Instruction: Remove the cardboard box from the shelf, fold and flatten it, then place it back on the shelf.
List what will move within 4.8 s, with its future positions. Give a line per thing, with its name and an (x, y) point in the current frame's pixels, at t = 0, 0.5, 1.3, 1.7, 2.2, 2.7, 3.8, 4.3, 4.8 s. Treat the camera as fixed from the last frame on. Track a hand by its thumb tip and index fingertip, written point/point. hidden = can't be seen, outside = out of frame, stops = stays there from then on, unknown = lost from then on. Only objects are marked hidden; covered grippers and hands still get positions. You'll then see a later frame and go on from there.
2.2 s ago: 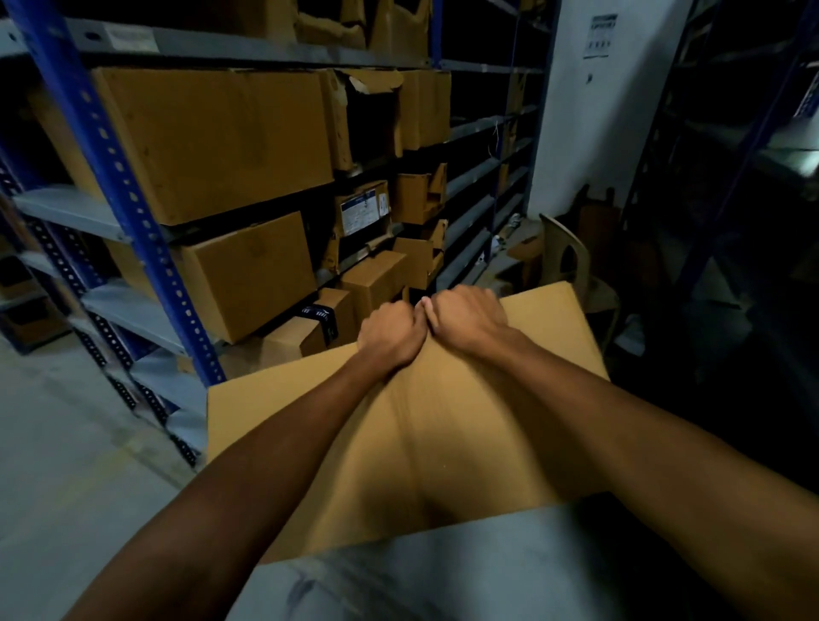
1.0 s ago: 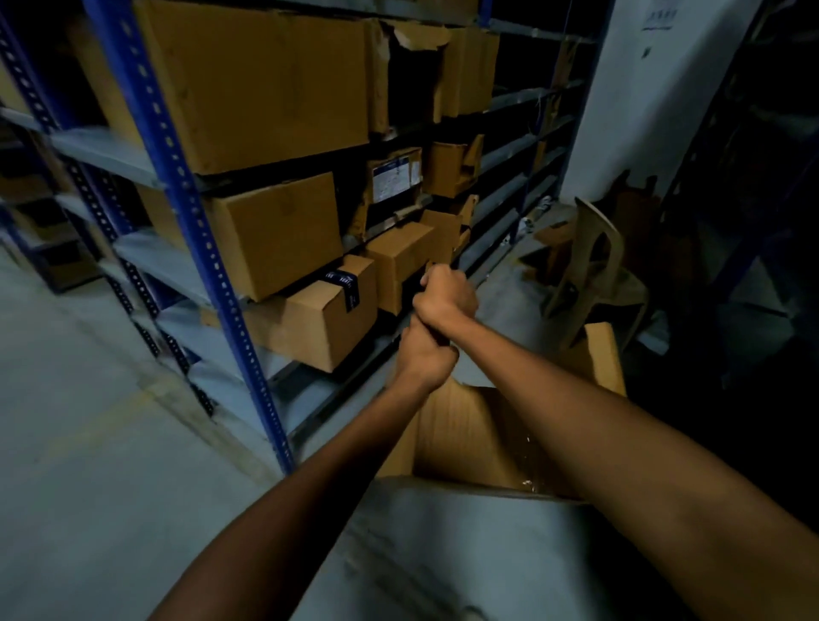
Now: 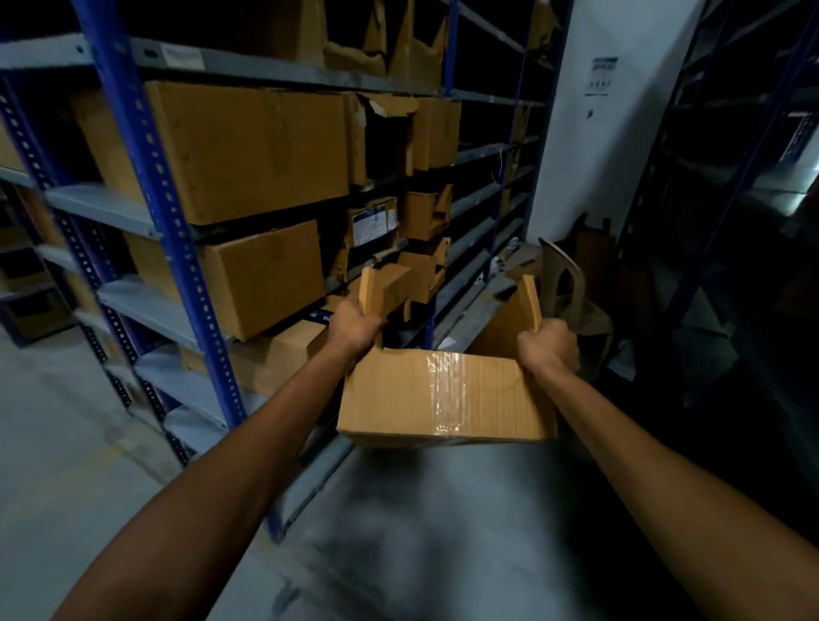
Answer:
open-front cardboard box with taped front: (445, 371) (520, 248) outside outside outside outside outside outside outside
left hand: (384, 322)/(375, 306) (420, 191)/(398, 138) outside outside outside outside outside outside outside
right hand: (527, 335)/(525, 338) (625, 204)/(623, 206) outside outside outside outside (290, 7)/outside outside outside

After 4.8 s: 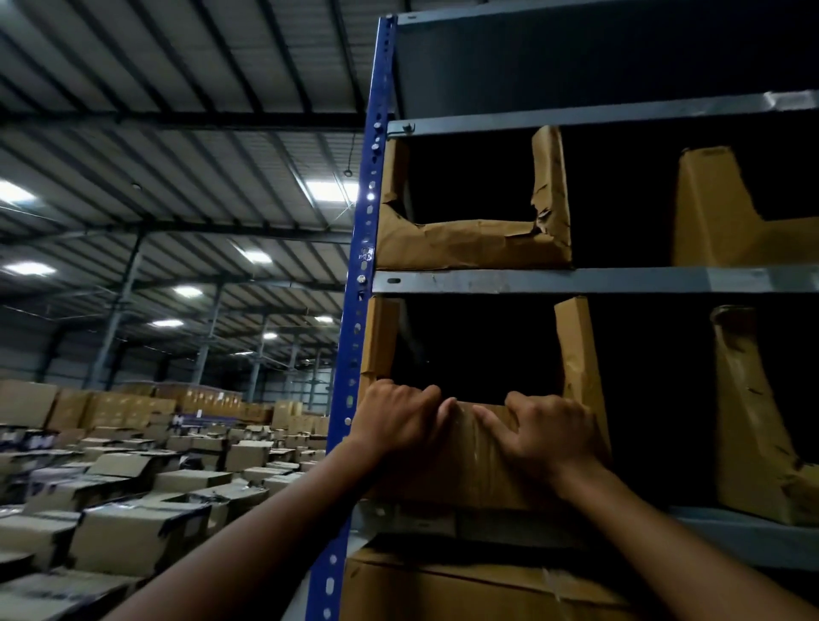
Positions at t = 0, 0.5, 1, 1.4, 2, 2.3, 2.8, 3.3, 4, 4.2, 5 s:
open-front cardboard box with taped front: (476, 410) (485, 404) (484, 391) (476, 382) (469, 386) (463, 389) (460, 394) (460, 394) (460, 394) hidden hidden
left hand: (449, 394)/(427, 409) (456, 395)/(430, 412) (455, 395)/(427, 408) (452, 399)/(424, 414) (441, 414)/(422, 404) (440, 442)/(417, 393) (453, 478)/(441, 402) (625, 486)/(595, 391) outside unknown
right hand: (480, 401)/(516, 423) (478, 410)/(512, 425) (466, 402)/(507, 420) (466, 402)/(508, 429) (479, 416)/(501, 417) (483, 443)/(503, 385) (523, 478)/(541, 397) (693, 496)/(687, 393) outside unknown

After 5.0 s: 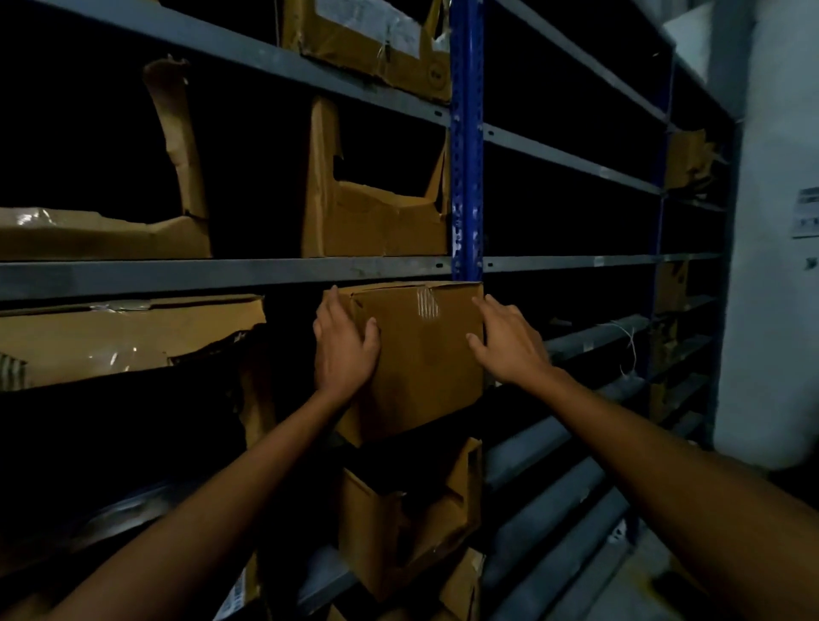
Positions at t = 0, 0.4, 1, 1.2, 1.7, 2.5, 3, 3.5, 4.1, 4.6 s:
stapled cardboard box with low front lip: (409, 359) (408, 356) (401, 359) (403, 363) (416, 371) (473, 419) (496, 458) (701, 561) outside outside
left hand: (372, 318)/(329, 286) (374, 339)/(331, 334) (390, 345)/(353, 351) (400, 355)/(357, 357) (416, 381)/(346, 372) (451, 463)/(350, 427) (429, 578)/(291, 491) unknown
right hand: (466, 332)/(477, 293) (462, 348)/(490, 319) (475, 342)/(480, 344) (486, 344)/(494, 345) (482, 379)/(506, 361) (589, 430)/(592, 416) (667, 518)/(679, 475) unknown

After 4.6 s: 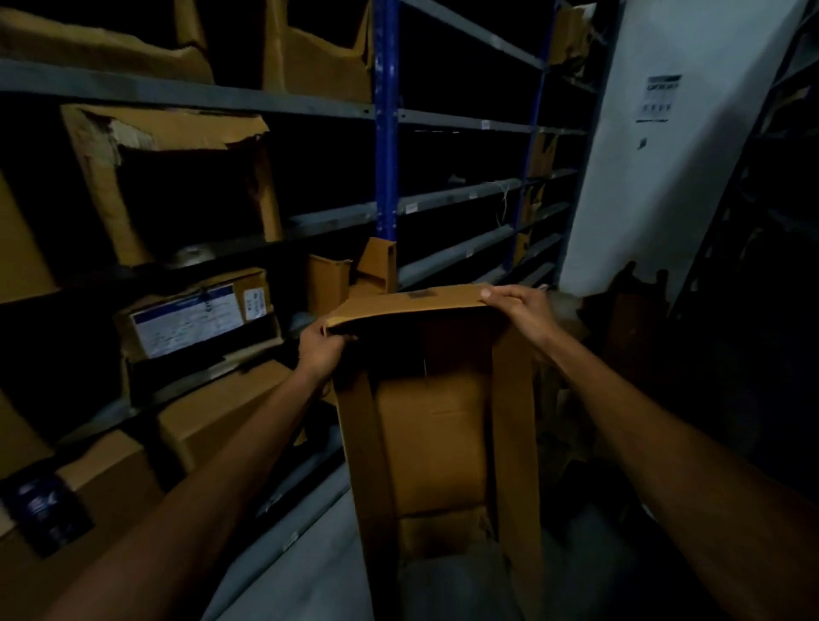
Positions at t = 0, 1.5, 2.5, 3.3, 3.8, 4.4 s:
stapled cardboard box with low front lip: (435, 435) (441, 522) (445, 449) (443, 450) (457, 442) (473, 504)
left hand: (353, 335)/(350, 324) (437, 366)/(466, 349) (390, 298)/(367, 327) (447, 329)/(441, 364) (407, 316)/(396, 351) (445, 381)/(418, 319)
right hand: (483, 297)/(482, 297) (440, 356)/(414, 355) (486, 326)/(502, 369) (453, 328)/(473, 338) (472, 338)/(493, 340) (430, 319)/(442, 323)

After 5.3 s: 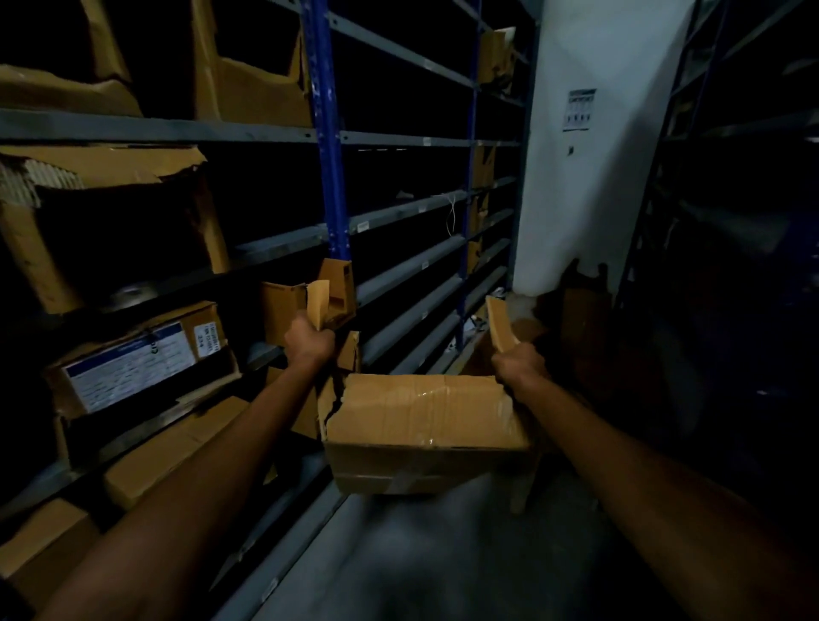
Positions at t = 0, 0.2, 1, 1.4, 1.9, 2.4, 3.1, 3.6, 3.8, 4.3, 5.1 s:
stapled cardboard box with low front lip: (422, 403) (416, 391) (382, 236) (347, 208) (355, 203) (366, 208) (328, 205) (305, 208) (304, 199) (293, 198) (280, 203)
left hand: (325, 334)/(312, 323) (351, 335)/(331, 315) (291, 190)/(257, 141) (254, 164)/(208, 107) (284, 175)/(245, 126) (347, 192)/(294, 142) (324, 203)/(283, 165) (305, 244)/(289, 227) (292, 245)/(284, 220) (291, 228)/(283, 217) (280, 232)/(274, 231)
right hand: (494, 357)/(508, 360) (487, 346)/(500, 345) (483, 209)/(482, 195) (443, 189)/(438, 169) (431, 184)/(423, 170) (421, 182)/(420, 170) (363, 192)/(373, 185) (335, 197)/(359, 175) (335, 194)/(345, 173) (310, 230)/(309, 223) (303, 232)/(293, 222)

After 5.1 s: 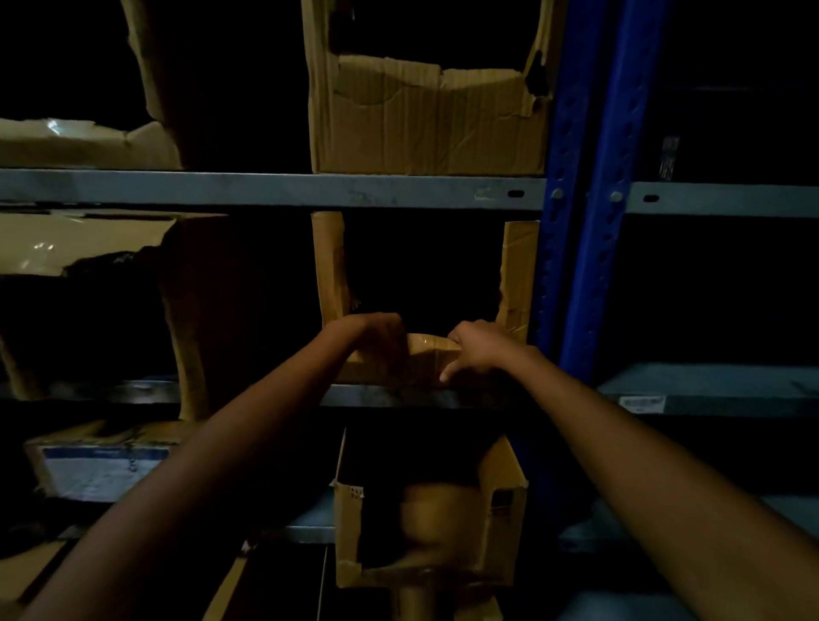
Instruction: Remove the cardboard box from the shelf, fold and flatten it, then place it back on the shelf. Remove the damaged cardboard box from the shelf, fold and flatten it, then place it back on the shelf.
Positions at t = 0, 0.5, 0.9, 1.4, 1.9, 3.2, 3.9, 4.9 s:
torn cardboard box with exposed corrugation: (96, 314) (96, 314) (96, 314) (96, 314) (96, 314) (96, 314) (96, 314) (128, 308)
left hand: (390, 367)/(392, 359) (408, 371)/(406, 354) (423, 375)/(410, 340) (427, 360)/(399, 336) (433, 364)/(401, 353) (289, 374)/(280, 310) outside (35, 335)/(22, 321)
right hand: (441, 378)/(447, 350) (435, 368)/(458, 359) (422, 355)/(450, 343) (438, 349)/(443, 329) (436, 347)/(444, 336) (340, 381)/(364, 325) outside/(35, 327) (205, 361)/(228, 361)

